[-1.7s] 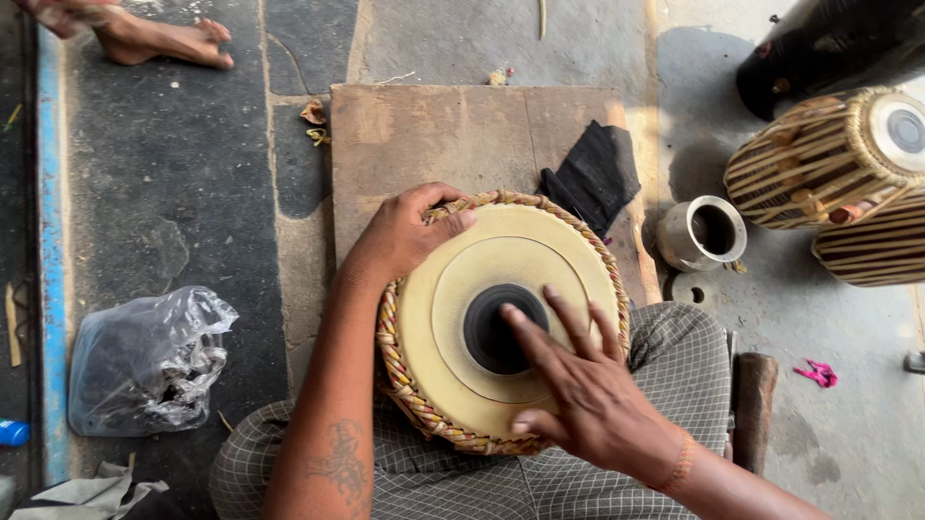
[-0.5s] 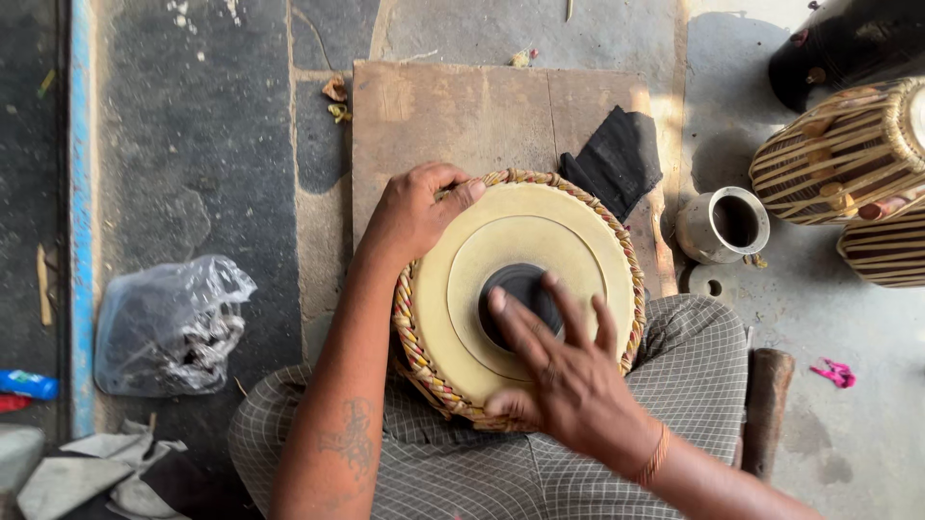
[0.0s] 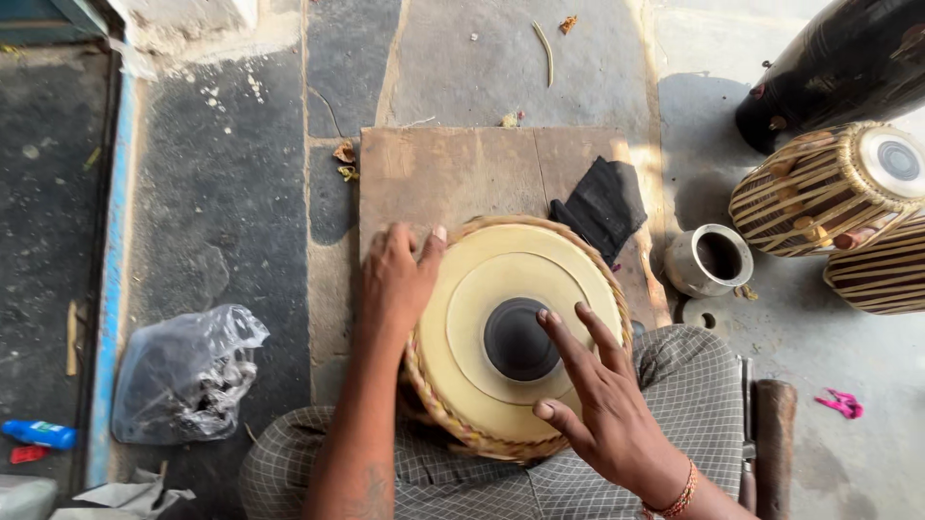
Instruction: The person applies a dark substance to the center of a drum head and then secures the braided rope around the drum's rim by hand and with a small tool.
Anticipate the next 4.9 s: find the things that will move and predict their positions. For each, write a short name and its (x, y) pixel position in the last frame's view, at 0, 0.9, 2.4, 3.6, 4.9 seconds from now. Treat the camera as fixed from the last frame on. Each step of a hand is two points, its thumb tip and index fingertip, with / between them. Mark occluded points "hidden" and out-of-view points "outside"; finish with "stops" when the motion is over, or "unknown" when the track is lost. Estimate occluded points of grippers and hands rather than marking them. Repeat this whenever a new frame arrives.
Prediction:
tabla drum with cream head and multicolored braided rim: (517, 338) (513, 313) (525, 326) (531, 318) (528, 311)
left hand: (441, 232)/(410, 249) (489, 246)/(476, 193) (503, 243)/(474, 212) (508, 247)/(503, 192) (503, 226)/(475, 209)
right hand: (533, 407)/(552, 313) (505, 419)/(512, 314) (517, 388)/(534, 292) (522, 399)/(515, 300) (495, 408)/(500, 313)

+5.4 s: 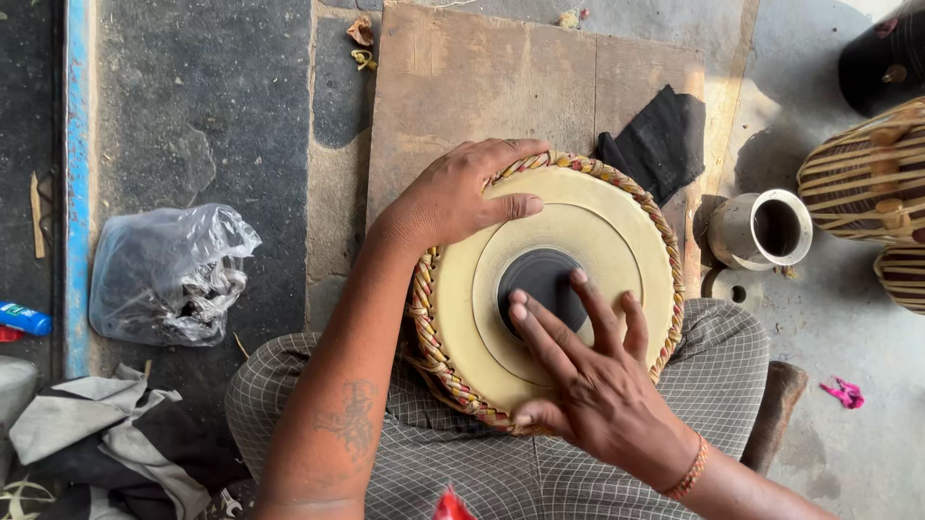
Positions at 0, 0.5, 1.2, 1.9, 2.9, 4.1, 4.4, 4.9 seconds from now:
tabla drum with cream head and multicolored braided rim: (546, 293) (542, 289) (536, 284) (522, 271) (540, 292) stops
left hand: (544, 210)/(543, 144) (537, 189)/(511, 152) (526, 207)/(521, 139) (511, 204)/(502, 121) (531, 232)/(527, 139) (531, 204)/(524, 106) (535, 217)/(536, 138) (532, 215)/(514, 142)
right hand: (513, 419)/(522, 305) (501, 432)/(537, 314) (531, 377)/(565, 278) (511, 413)/(519, 300) (559, 412)/(561, 299) (547, 407)/(546, 291) (520, 364)/(537, 264) (520, 388)/(577, 289)

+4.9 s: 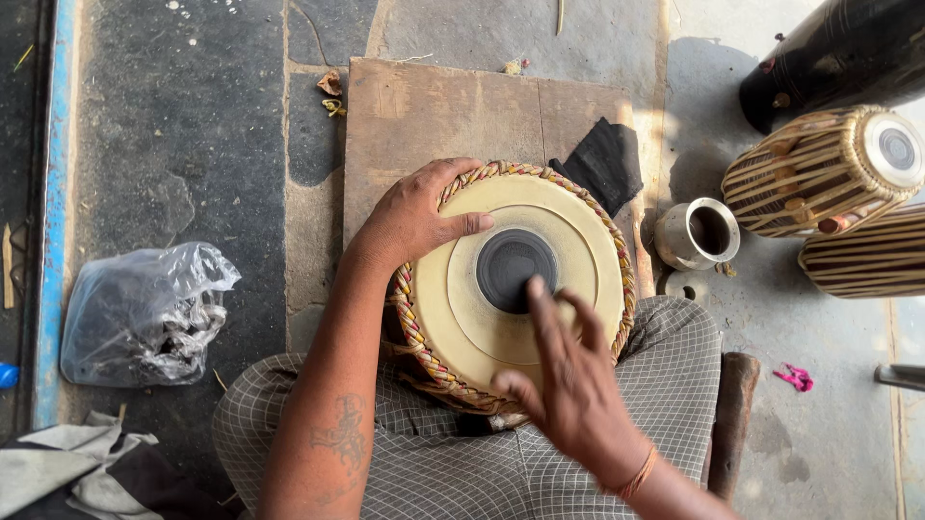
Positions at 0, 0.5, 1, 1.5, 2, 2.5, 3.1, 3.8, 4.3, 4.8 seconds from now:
tabla drum with cream head and multicolored braided rim: (513, 292) (507, 293) (509, 292) (509, 287) (504, 291) (501, 292) (511, 295) (495, 286) (508, 296) (494, 301)
left hand: (495, 224)/(475, 162) (489, 218)/(478, 155) (485, 222)/(480, 159) (481, 221)/(474, 154) (477, 220)/(468, 158) (474, 224)/(466, 164) (481, 223)/(474, 162) (433, 190)/(404, 178) (421, 249)/(364, 195) (411, 275)/(382, 227)
right hand: (498, 382)/(540, 284) (523, 406)/(512, 301) (495, 367)/(502, 264) (486, 361)/(498, 263) (500, 372)/(528, 276) (493, 420)/(516, 313) (504, 382)/(535, 286) (493, 354)/(521, 261) (475, 424)/(479, 324) (488, 359)/(528, 271)

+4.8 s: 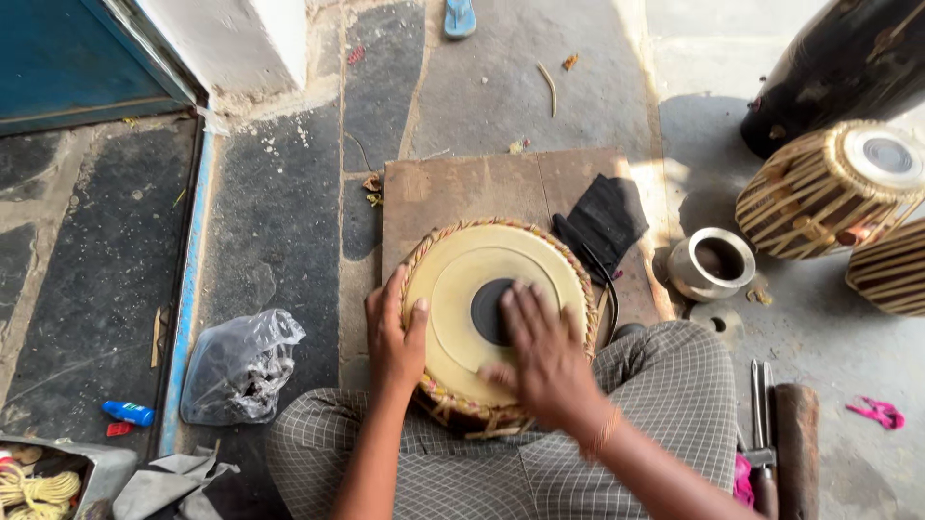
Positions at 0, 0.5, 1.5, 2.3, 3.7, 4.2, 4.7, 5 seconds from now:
tabla drum with cream head and multicolored braided rim: (496, 324) (500, 318) (517, 300) (528, 298) (485, 326) (480, 331) (481, 339) (484, 322)
left hand: (423, 303)/(400, 267) (437, 284)/(412, 248) (452, 246)/(443, 219) (426, 245)/(439, 224) (400, 300)/(385, 286) (395, 303)/(381, 293) (535, 347)/(514, 297) (586, 404)/(591, 321)
right hand: (480, 364)/(511, 289) (471, 388)/(470, 319) (563, 346)/(558, 287) (458, 322)/(437, 256) (711, 262)/(701, 243) (697, 260)/(694, 247) (710, 251)/(726, 253) (750, 292)/(761, 291)

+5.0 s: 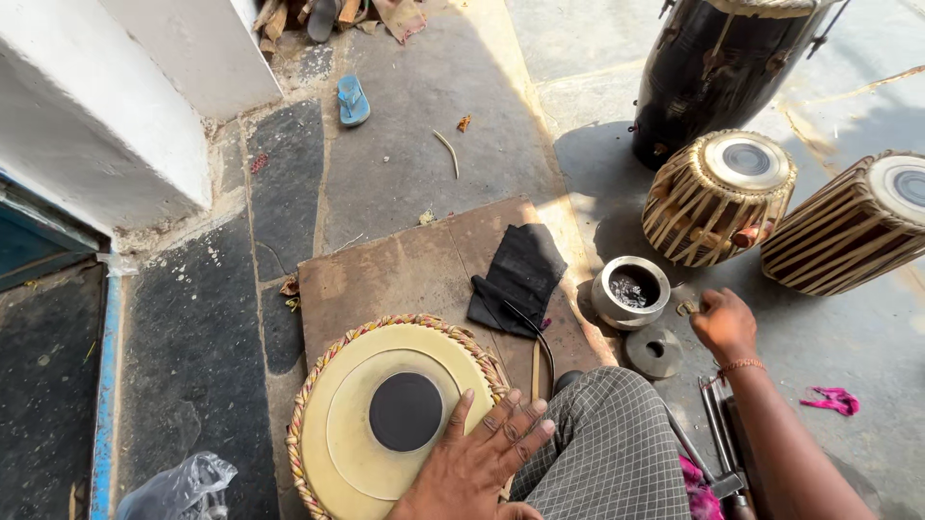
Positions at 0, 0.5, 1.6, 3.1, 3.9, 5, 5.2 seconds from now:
tabla drum with cream head and multicolored braided rim: (400, 422) (404, 423) (407, 417) (413, 406) (420, 418) (414, 410) (410, 406)
crumpled magenta wiping cloth: (698, 494) (698, 494) outside outside outside outside outside
left hand: (522, 491)/(512, 396) (446, 375)/(413, 306) (505, 422)/(478, 343) (528, 445)/(491, 357) (465, 370)/(434, 310) (344, 378)/(308, 392) (341, 375)/(303, 377)
right hand: (693, 309)/(703, 306) (747, 438)/(745, 419) (800, 486)/(797, 474) (720, 481)/(688, 475) (730, 481)/(715, 487) (736, 510)/(713, 503) outside/(722, 508)

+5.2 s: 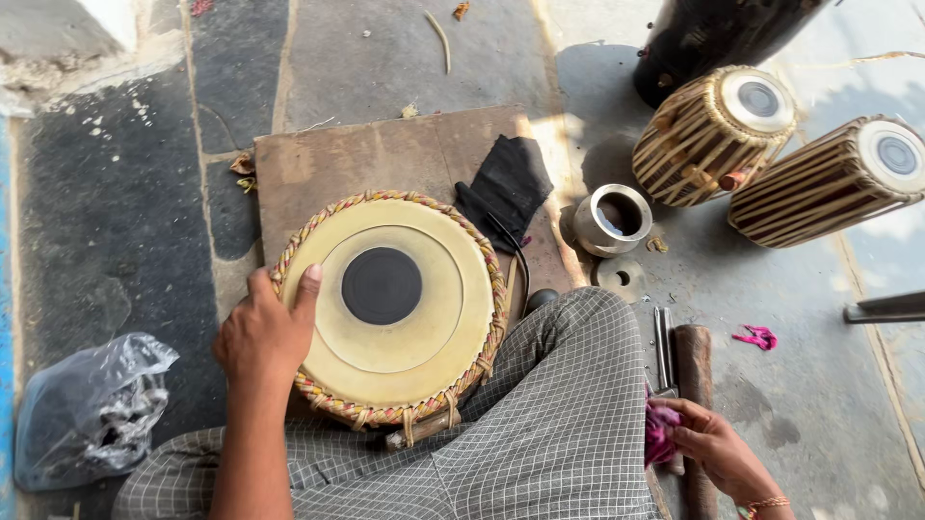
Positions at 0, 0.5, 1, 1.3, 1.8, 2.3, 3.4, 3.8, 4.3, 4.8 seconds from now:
tabla drum with cream head and multicolored braided rim: (389, 308) (380, 311) (377, 312) (379, 312) (390, 317) (404, 324) (366, 318) (374, 317) (395, 312) (380, 320)
crumpled magenta wiping cloth: (661, 433) (652, 449) (659, 447) (653, 446) (671, 455) stops
round black polishing stone: (542, 300) (542, 300) (542, 300) (542, 300) (542, 300) (542, 300) (542, 300) (539, 274) (535, 245) (621, 396)
left hand: (318, 271)/(267, 275) (311, 274)/(262, 276) (303, 273)/(259, 275) (303, 275)/(259, 275) (315, 263)/(246, 238) (407, 214)/(366, 136) (473, 357)/(466, 283) (441, 289)/(407, 213) (491, 347)/(468, 268) (435, 330)/(383, 261)
right hand: (667, 424)/(651, 402) (650, 420)/(634, 422) (667, 437)/(649, 420) (651, 409)/(637, 413) (656, 411)/(670, 386) (472, 420)/(521, 309) (533, 280)/(540, 256) (532, 315)/(541, 297) (521, 263)/(540, 250) (602, 380)/(615, 374)

